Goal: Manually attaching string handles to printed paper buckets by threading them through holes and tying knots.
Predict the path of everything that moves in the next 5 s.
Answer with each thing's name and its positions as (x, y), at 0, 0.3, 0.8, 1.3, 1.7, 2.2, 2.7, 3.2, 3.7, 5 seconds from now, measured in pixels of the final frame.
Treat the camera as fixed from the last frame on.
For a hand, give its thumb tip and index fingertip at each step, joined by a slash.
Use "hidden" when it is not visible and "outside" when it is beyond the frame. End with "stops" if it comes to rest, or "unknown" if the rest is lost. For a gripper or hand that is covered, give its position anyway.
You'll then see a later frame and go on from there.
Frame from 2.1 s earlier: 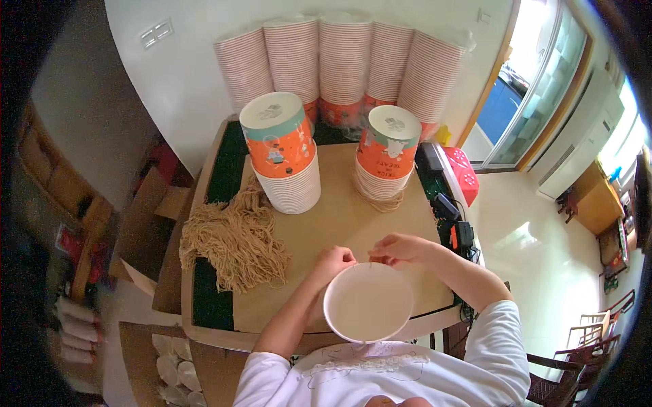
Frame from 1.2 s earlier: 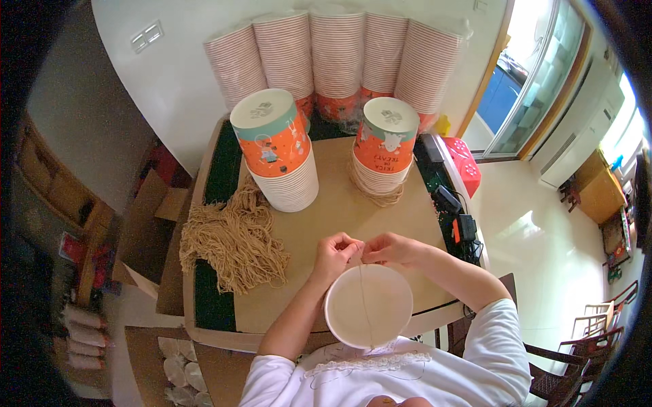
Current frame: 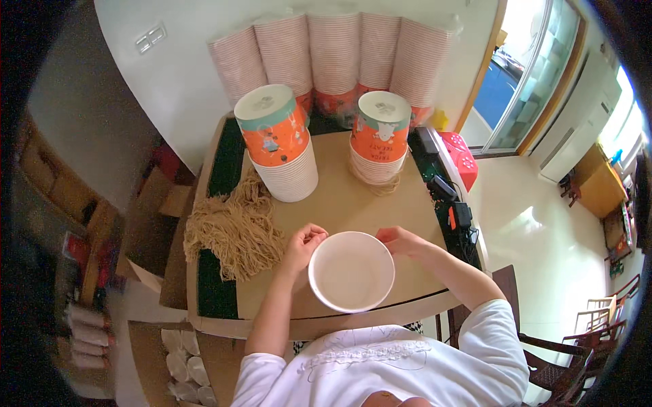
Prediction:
orange printed paper bucket: (351, 271) (345, 274) (325, 270) (331, 264) (353, 252) (400, 84) (392, 98) (382, 121) stops
orange printed paper bucket: (272, 125) (272, 125) (272, 125) (272, 125) (272, 125) (272, 125) (272, 125) (272, 125) (272, 125) (298, 18)
tan string handle: (381, 240) (375, 239) (362, 247) (357, 242) (367, 235) (411, 115) (387, 127) hidden hidden hidden
left hand: (326, 236)/(326, 233) (326, 242)/(324, 239) (304, 237)/(305, 236) (314, 242)/(316, 234) (335, 265)/(342, 257) (324, 241)/(320, 232) (327, 244)/(324, 238) (326, 245)/(324, 238) (326, 246)/(325, 240) (330, 245)/(329, 240)
right hand: (375, 247)/(374, 248) (375, 243)/(375, 242) (374, 246)/(370, 243) (372, 250)/(376, 246) (386, 240)/(376, 212) (455, 98)/(452, 75) (433, 105)/(428, 88) (416, 122)/(412, 107) (413, 135)/(408, 107) (330, 35)/(333, 28)

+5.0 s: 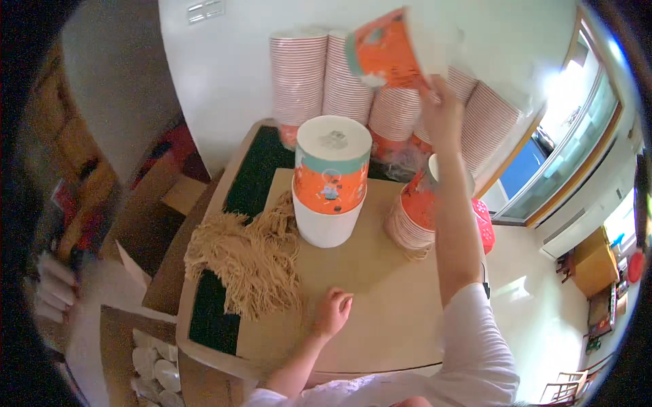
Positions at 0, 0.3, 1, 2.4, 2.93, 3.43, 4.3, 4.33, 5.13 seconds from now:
orange printed paper bucket: (392, 51) (387, 244) (390, 304) (390, 304) (390, 304) (390, 324) (398, 330) stops
tan string handle: hidden hidden hidden (425, 335) (449, 329) (411, 358) (384, 325) stops
left hand: (350, 301)/(349, 296) (341, 301)/(341, 298) (301, 326)/(296, 321) (301, 356)/(301, 354) (339, 326)/(326, 312) (355, 312)/(356, 294) (378, 331)/(377, 327) stops
right hand: (426, 87)/(429, 79) (425, 300)/(423, 298) (407, 359)/(410, 355) (470, 317)/(468, 321) (474, 317)/(474, 318) (406, 315)/(404, 316) (386, 331)/(390, 325) stops

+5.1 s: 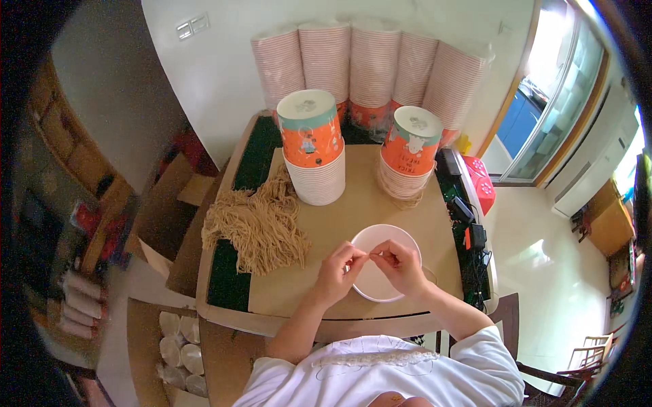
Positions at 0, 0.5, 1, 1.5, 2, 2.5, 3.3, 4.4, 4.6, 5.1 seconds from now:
orange printed paper bucket: (385, 263) (385, 263) (385, 263) (385, 263) (383, 262) (381, 262) (387, 262) (395, 260) (395, 259) (398, 274)
tan string handle: (370, 255) (372, 261) (369, 254) (367, 256) (377, 295) (399, 291) (399, 294) (343, 280) (352, 255) (367, 241)
left hand: (365, 259)/(363, 257) (367, 265)/(369, 258) (365, 256)/(362, 255) (363, 252)/(358, 258) (342, 244)/(344, 250) (342, 247)/(349, 236) unknown
right hand: (375, 258)/(376, 255) (373, 264)/(373, 264) (371, 261)/(374, 253) (369, 260)/(372, 256) (364, 255)/(366, 252) (359, 247)/(360, 244) (360, 249)/(360, 246) (341, 308)/(333, 298) (354, 257)/(356, 251) (369, 239)/(373, 239)

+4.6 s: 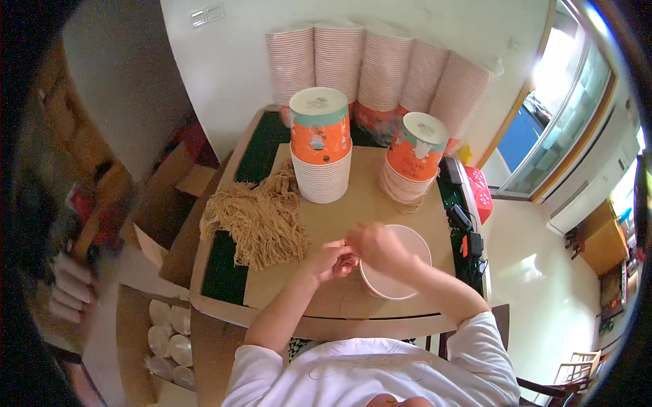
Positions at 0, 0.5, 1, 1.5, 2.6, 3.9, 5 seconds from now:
orange printed paper bucket: (394, 261) (396, 276) (393, 285) stops
tan string handle: (352, 254) (368, 242) (384, 240) (379, 243) (372, 242) (371, 245) (366, 249)
left hand: (352, 244)/(356, 246) (364, 237)/(366, 237) (377, 246)/(376, 249) (377, 248)/(373, 250) (369, 250)/(368, 247) (367, 244)/(369, 245) (360, 244)/(362, 244)
right hand: (354, 257)/(357, 251) (370, 240)/(373, 240) (385, 213)/(389, 224) (380, 238)/(387, 243) (377, 240)/(378, 239) (377, 245)/(374, 240) (371, 246)/(373, 247)

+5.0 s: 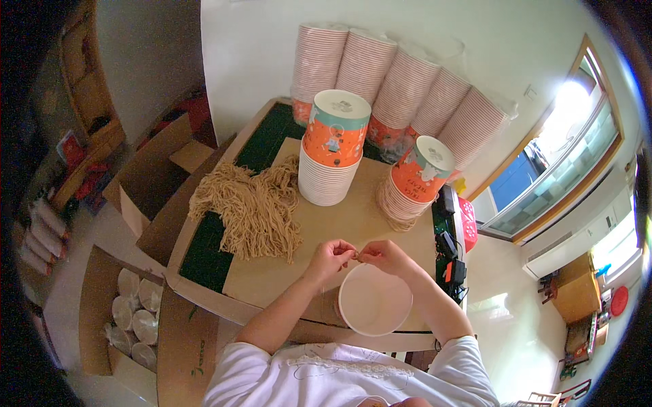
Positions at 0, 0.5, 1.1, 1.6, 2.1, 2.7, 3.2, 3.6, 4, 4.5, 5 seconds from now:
tan string handle: (357, 257) (358, 259) (362, 258) (360, 256) (360, 256) (365, 253) (368, 249) (365, 260) (373, 268) (368, 266) (368, 262)
left hand: (352, 252)/(353, 252) (352, 258)/(352, 257) (361, 260)/(359, 257) (356, 256)/(358, 253) (356, 248)/(357, 250) (360, 243)/(359, 243) (361, 248)/(362, 247) (354, 254)/(352, 253) (359, 267)/(360, 260) (366, 263)/(367, 261) (364, 261)/(365, 262)
right hand: (362, 256)/(363, 257) (364, 257)/(363, 259) (365, 257)/(365, 261) (364, 258)/(364, 259) (363, 259)/(363, 260) (371, 252)/(370, 258) (370, 247)/(369, 252) (368, 262)/(368, 268) (374, 263)/(375, 271) (374, 267)/(373, 261) (372, 264)/(371, 258)

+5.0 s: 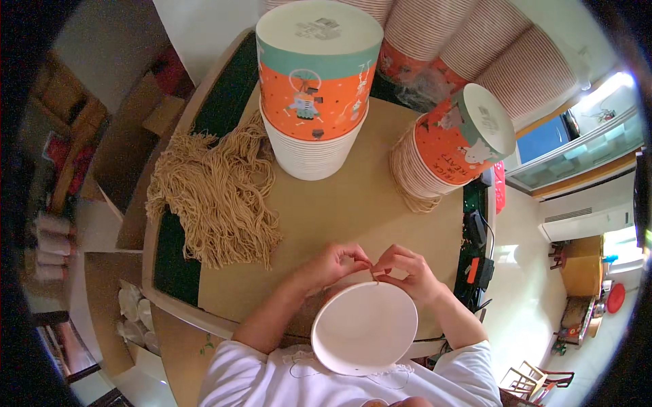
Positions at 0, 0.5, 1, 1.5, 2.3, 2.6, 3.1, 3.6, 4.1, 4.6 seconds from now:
tan string handle: (373, 272) (376, 273) (373, 274) (378, 271) (383, 281) (382, 283) (383, 282) (383, 277) stops
left hand: (367, 268)/(369, 265) (371, 270)/(370, 268) (369, 266)/(364, 264) (370, 266)/(368, 261) (381, 284)/(381, 286) (381, 282)/(378, 287) (381, 279)/(376, 286) (380, 279)/(377, 281) (380, 284)/(385, 278) (371, 284)/(379, 279)
right hand: (378, 279)/(376, 273) (379, 279)/(380, 274) (380, 280)/(380, 276) (382, 274)/(383, 277) (389, 268)/(389, 268) (394, 284)/(392, 279) (391, 276)/(394, 273) (385, 282)/(380, 274) (392, 259)/(394, 254) (398, 255)/(398, 252)

